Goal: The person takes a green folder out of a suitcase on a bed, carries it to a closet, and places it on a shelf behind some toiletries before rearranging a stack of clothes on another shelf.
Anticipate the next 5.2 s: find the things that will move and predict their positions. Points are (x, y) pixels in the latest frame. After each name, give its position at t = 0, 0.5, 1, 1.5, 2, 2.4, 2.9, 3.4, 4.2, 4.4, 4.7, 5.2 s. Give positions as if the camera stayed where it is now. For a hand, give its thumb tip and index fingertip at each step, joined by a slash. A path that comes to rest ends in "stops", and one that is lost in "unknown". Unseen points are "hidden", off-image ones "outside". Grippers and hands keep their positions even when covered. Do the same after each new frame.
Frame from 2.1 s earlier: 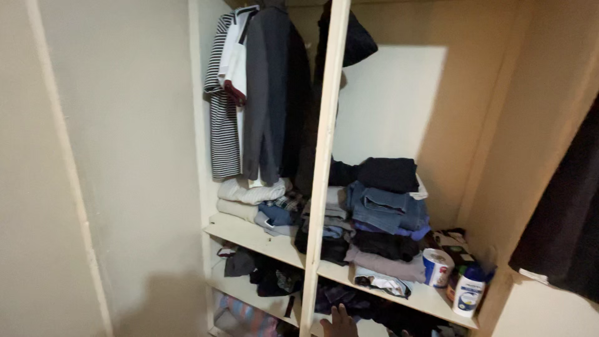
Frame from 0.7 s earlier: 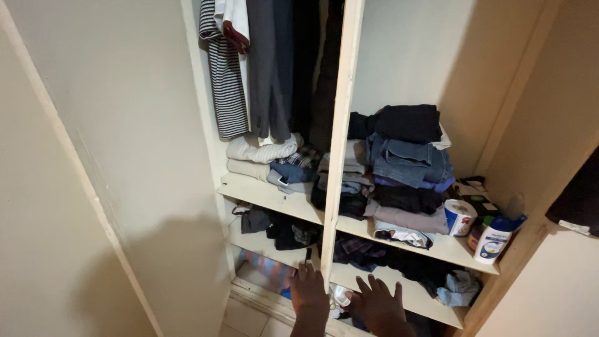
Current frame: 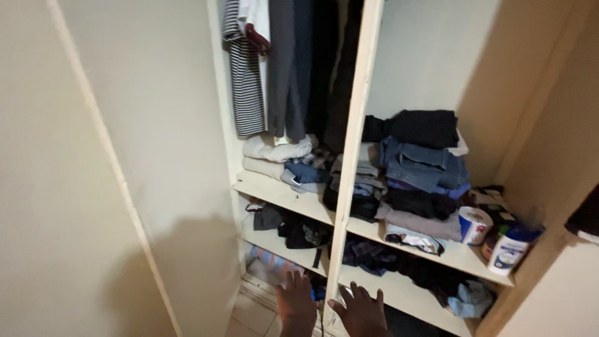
left hand: (314, 304)/(302, 279) outside/(296, 332) outside outside unknown
right hand: (331, 301)/(343, 285) outside/(345, 330) outside outside unknown

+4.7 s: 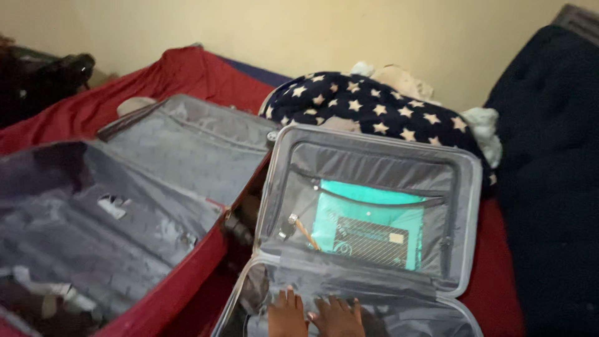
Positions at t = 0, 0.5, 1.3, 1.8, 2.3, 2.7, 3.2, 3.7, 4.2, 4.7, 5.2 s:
green plastic document folder: (369, 227) (369, 227) (369, 227) (369, 227) (369, 227) (369, 227) (369, 227) (364, 223) (366, 224) (370, 224) (369, 206)
left hand: (306, 323)/(295, 293) outside/(282, 318) outside/(273, 331) (289, 330)/(282, 315) (315, 268)/(314, 246) (337, 231)/(341, 213) (343, 207)/(343, 194) (342, 199)/(334, 183) (332, 195)/(331, 180) (332, 198)/(335, 177) (331, 178)/(333, 170)
right hand: (312, 317)/(320, 297) outside/(305, 320) outside/(291, 334) (293, 333)/(297, 312) (325, 250)/(335, 235) (351, 225)/(358, 212) (367, 209)/(376, 205) (378, 211)/(395, 197) (391, 208)/(406, 194) (393, 210)/(400, 195) (399, 198)/(400, 190)

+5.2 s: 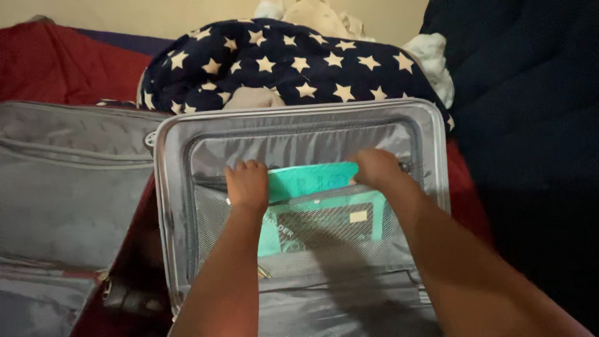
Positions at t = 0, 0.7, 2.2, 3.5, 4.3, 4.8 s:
green plastic document folder: (316, 205) (302, 167) outside outside hidden hidden
left hand: (257, 181)/(258, 169) (241, 153)/(236, 152) outside/(166, 331) unknown
right hand: (352, 185)/(351, 173) (375, 155)/(370, 137) (334, 336)/(337, 289) outside unknown

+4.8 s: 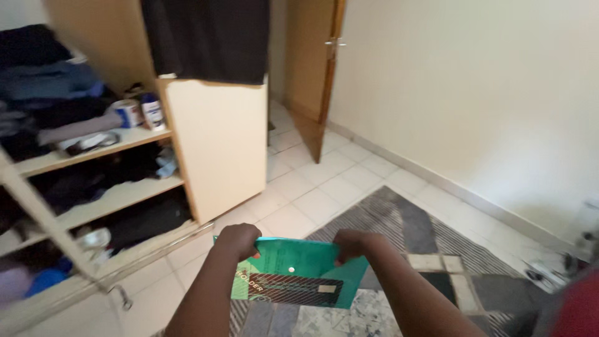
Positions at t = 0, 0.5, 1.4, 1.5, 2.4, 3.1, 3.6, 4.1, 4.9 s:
green plastic document folder: (293, 274) (256, 284) (151, 232) (146, 225) (146, 159) (146, 135) (139, 119) (139, 103) (139, 59)
left hand: (255, 257)/(253, 246) (211, 282)/(208, 268) (100, 234)/(97, 224) (97, 224)/(93, 213) (108, 157)/(104, 152) (105, 116)/(113, 108) (119, 101)/(114, 82) (119, 77)/(119, 61) (117, 41)/(122, 22)
right hand: (340, 267)/(338, 255) (299, 262)/(294, 251) (195, 211)/(192, 205) (190, 206)/(186, 200) (162, 151)/(163, 148) (154, 127)/(159, 126) (142, 110)/(152, 112) (137, 89)/(147, 90) (136, 46)/(140, 40)

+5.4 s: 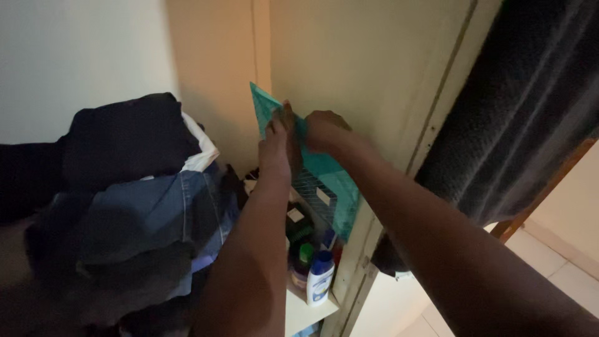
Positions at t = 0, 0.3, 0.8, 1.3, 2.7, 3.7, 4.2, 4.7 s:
green plastic document folder: (309, 166) (309, 147) (312, 160) (310, 163) (313, 176) (308, 186) (309, 186) (306, 181)
left hand: (287, 148)/(277, 103) (298, 142)/(286, 90) (299, 133)/(293, 99) (310, 193)/(305, 181) (320, 238)/(322, 232) (308, 195)/(307, 176) (310, 194)/(304, 164) (309, 190)/(306, 165)
right hand: (313, 143)/(318, 138) (310, 123)/(316, 122) (317, 135)/(321, 133) (319, 140)/(322, 139) (321, 154)/(324, 154) (318, 198)/(320, 193) (318, 206)/(321, 197) (315, 198)/(315, 182)

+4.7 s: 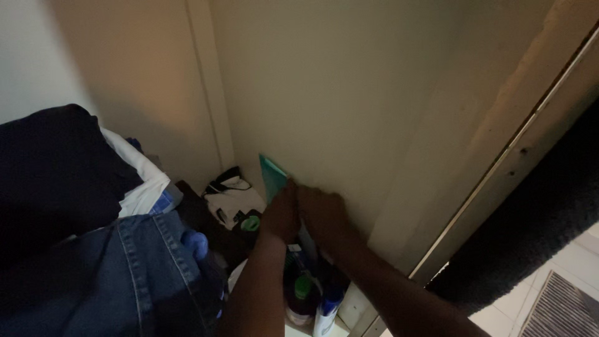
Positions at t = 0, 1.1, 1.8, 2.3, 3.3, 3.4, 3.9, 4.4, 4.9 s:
green plastic document folder: (295, 201) (308, 213) (308, 216) (313, 225) stops
left hand: (298, 209)/(289, 177) (267, 250)/(254, 223) (268, 294)/(254, 269) (268, 325)/(255, 297) outside outside outside outside outside
right hand: (309, 220)/(306, 200) (298, 245)/(308, 221) (310, 257)/(318, 237) (288, 331)/(287, 295) outside outside outside outside outside

